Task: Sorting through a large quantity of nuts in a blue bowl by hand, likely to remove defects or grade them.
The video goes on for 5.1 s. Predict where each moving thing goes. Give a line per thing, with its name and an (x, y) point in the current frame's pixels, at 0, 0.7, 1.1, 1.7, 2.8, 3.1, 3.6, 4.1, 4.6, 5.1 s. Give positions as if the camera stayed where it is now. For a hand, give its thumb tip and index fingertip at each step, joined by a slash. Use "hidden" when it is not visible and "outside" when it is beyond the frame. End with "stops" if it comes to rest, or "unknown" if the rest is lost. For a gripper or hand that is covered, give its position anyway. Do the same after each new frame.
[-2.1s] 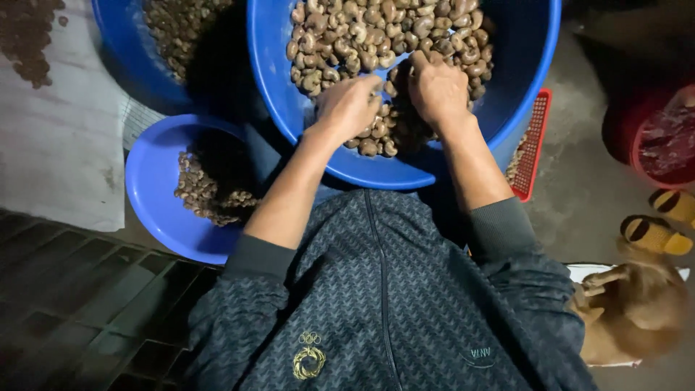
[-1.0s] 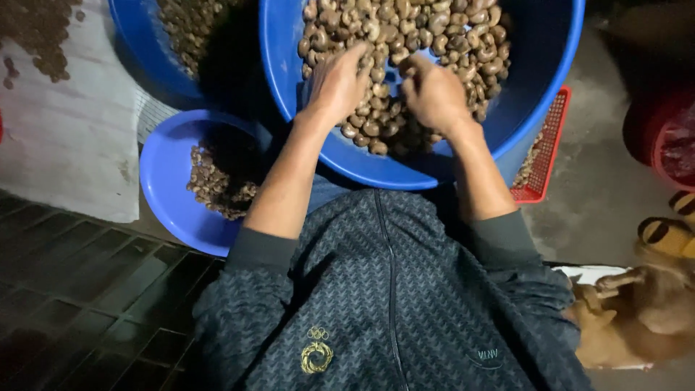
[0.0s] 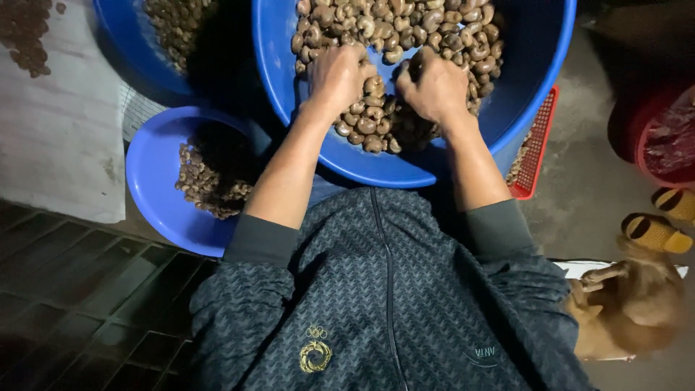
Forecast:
handful of cashew nuts: hidden (413, 61) (415, 57) (419, 50) (416, 55) (412, 58) (407, 62) (403, 65) (459, 74) (567, 160)
left hand: (371, 69)/(365, 61) (322, 29)/(331, 39) (348, 59)/(352, 55) (368, 80)/(361, 57) (338, 59)/(343, 63) (336, 65)/(343, 48) (327, 70)/(341, 51) (393, 70)/(397, 56) (347, 63)/(359, 51) (324, 78)/(328, 49)
right hand: (408, 75)/(423, 59) (411, 23)/(408, 46) (367, 78)/(376, 67) (430, 17)/(420, 27) (428, 28)/(402, 24) (371, 45)/(381, 57) (368, 67)/(377, 51) (412, 37)/(373, 46) (482, 42)/(463, 43) (595, 143)/(583, 140)

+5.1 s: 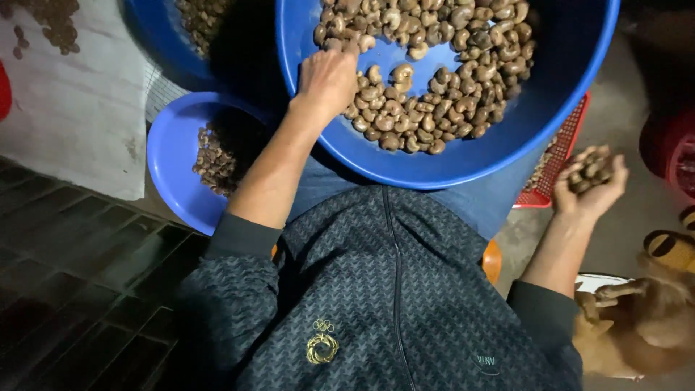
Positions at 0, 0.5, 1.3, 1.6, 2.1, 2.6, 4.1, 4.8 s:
handful of cashew nuts: hidden hidden hidden hidden (328, 55) hidden (350, 47) (333, 43)
left hand: (344, 73)/(349, 43) (360, 42)/(357, 62) (351, 72)/(352, 78) (369, 64)/(366, 56) (340, 21)/(355, 28) (334, 50)/(333, 58) (362, 29)/(361, 29) (341, 9)/(346, 7)
right hand: (621, 156)/(609, 152) (589, 153)/(598, 148) (411, 103)/(397, 84) (396, 104)/(381, 86) (352, 78)/(345, 61) (384, 60)/(394, 34) (399, 50)/(396, 42) (351, 73)/(353, 44)

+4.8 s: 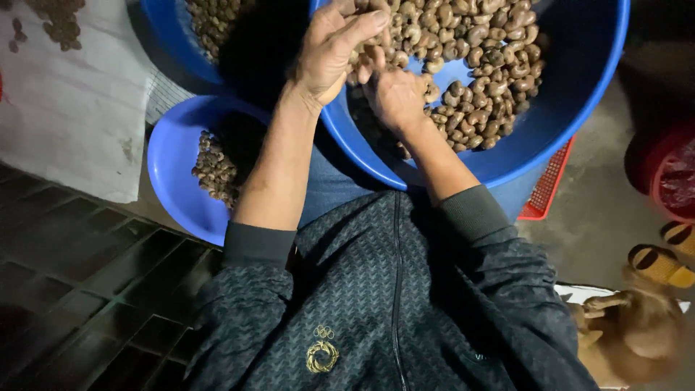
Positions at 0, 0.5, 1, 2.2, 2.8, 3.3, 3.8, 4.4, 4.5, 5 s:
handful of cashew nuts: (367, 52) hidden hidden (377, 49) hidden hidden hidden (375, 42) (374, 37) (356, 44)
left hand: (379, 21)/(384, 19) (387, 48)/(382, 46) (374, 61)/(377, 61) (370, 19)/(393, 20) (392, 42)/(390, 17) (393, 34)/(389, 18) (400, 37)/(394, 21) (371, 34)/(396, 6) (363, 29)/(386, 5) (353, 7)/(368, 22)
right hand: (371, 83)/(376, 55) (482, 49)/(466, 41) (484, 55)/(469, 57) (419, 55)/(436, 28) (438, 75)/(454, 51) (436, 71)/(447, 54) (413, 73)/(426, 56) (475, 30)/(446, 25) (452, 24)/(436, 34) (380, 71)/(379, 55)

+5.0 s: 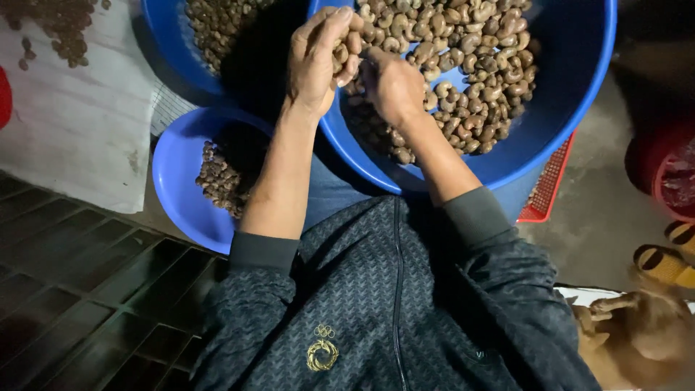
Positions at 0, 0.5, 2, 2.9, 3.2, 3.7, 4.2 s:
handful of cashew nuts: (345, 52) (344, 55) hidden (365, 84) (366, 73) (422, 83) (505, 86)
left hand: (341, 16)/(356, 30) (349, 22)/(358, 34) (360, 56)/(358, 48) (383, 54)/(387, 50) (373, 48)/(377, 47) (438, 75)/(437, 69) (418, 48)/(421, 29)
right hand: (373, 77)/(371, 60) (376, 74)/(374, 61) (469, 66)/(467, 78) (364, 110)/(368, 112) (366, 116)/(374, 114) (437, 69)/(421, 64) (530, 65)/(513, 60)

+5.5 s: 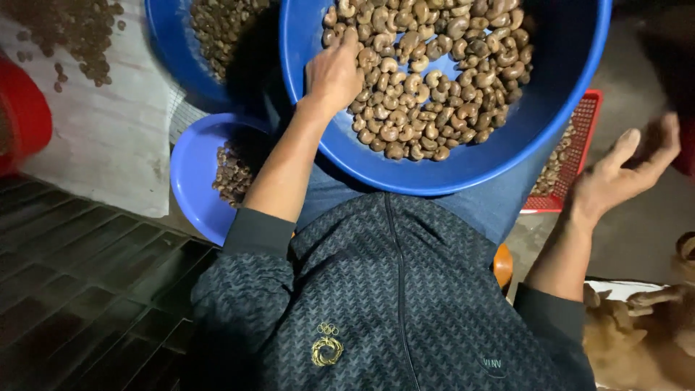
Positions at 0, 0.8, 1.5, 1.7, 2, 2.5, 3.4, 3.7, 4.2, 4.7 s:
handful of cashew nuts: hidden hidden (326, 57) (312, 46) (329, 58) hidden hidden hidden hidden (314, 61)
handful of cashew nuts: hidden hidden hidden hidden hidden (418, 52) hidden hidden hidden (406, 63)
left hand: (350, 69)/(351, 32) (354, 43)/(357, 45) (333, 30)/(339, 31) (297, 32)/(318, 15) (326, 26)/(343, 35) (350, 58)/(350, 56) (360, 62)/(351, 62) (350, 61)/(349, 56) (350, 39)/(353, 43) (314, 22)/(327, 37)
right hand: (627, 136)/(658, 115) (399, 63)/(410, 40) (475, 25)/(468, 39) (413, 49)/(423, 39) (395, 60)/(408, 45) (423, 37)/(419, 30) (402, 54)/(399, 51) (388, 57)/(382, 48) (382, 75)/(392, 51) (416, 44)/(400, 42)

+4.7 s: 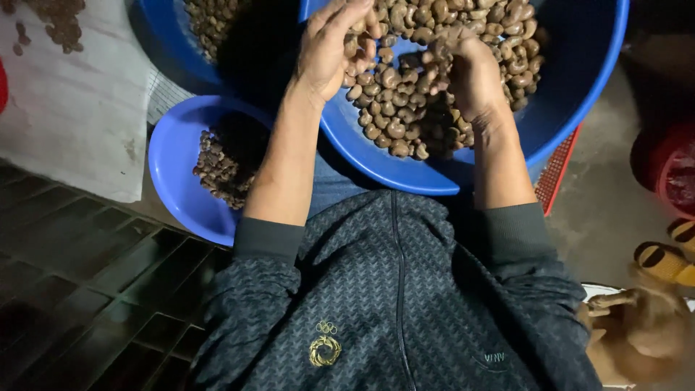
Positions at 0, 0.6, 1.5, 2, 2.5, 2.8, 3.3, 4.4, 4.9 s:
handful of cashew nuts: (356, 46) hidden hidden (359, 72) (347, 71) (366, 70) hidden hidden (374, 64)
handful of cashew nuts: (439, 61) (436, 70) (443, 77) hidden hidden hidden (511, 61) (479, 70) hidden
left hand: (364, 5)/(373, 22) (370, 54)/(370, 58) (356, 75)/(350, 82) (379, 46)/(387, 35) (360, 33)/(368, 46) (378, 43)/(385, 45) (394, 63)/(396, 54) (389, 78)/(392, 54) (391, 49)/(402, 45)
right hand: (452, 43)/(435, 39) (440, 38)/(437, 49) (446, 47)/(436, 43) (407, 58)/(407, 39) (389, 64)/(396, 39) (396, 66)/(417, 39) (539, 41)/(518, 39) (495, 33)/(477, 46) (421, 96)/(424, 74)

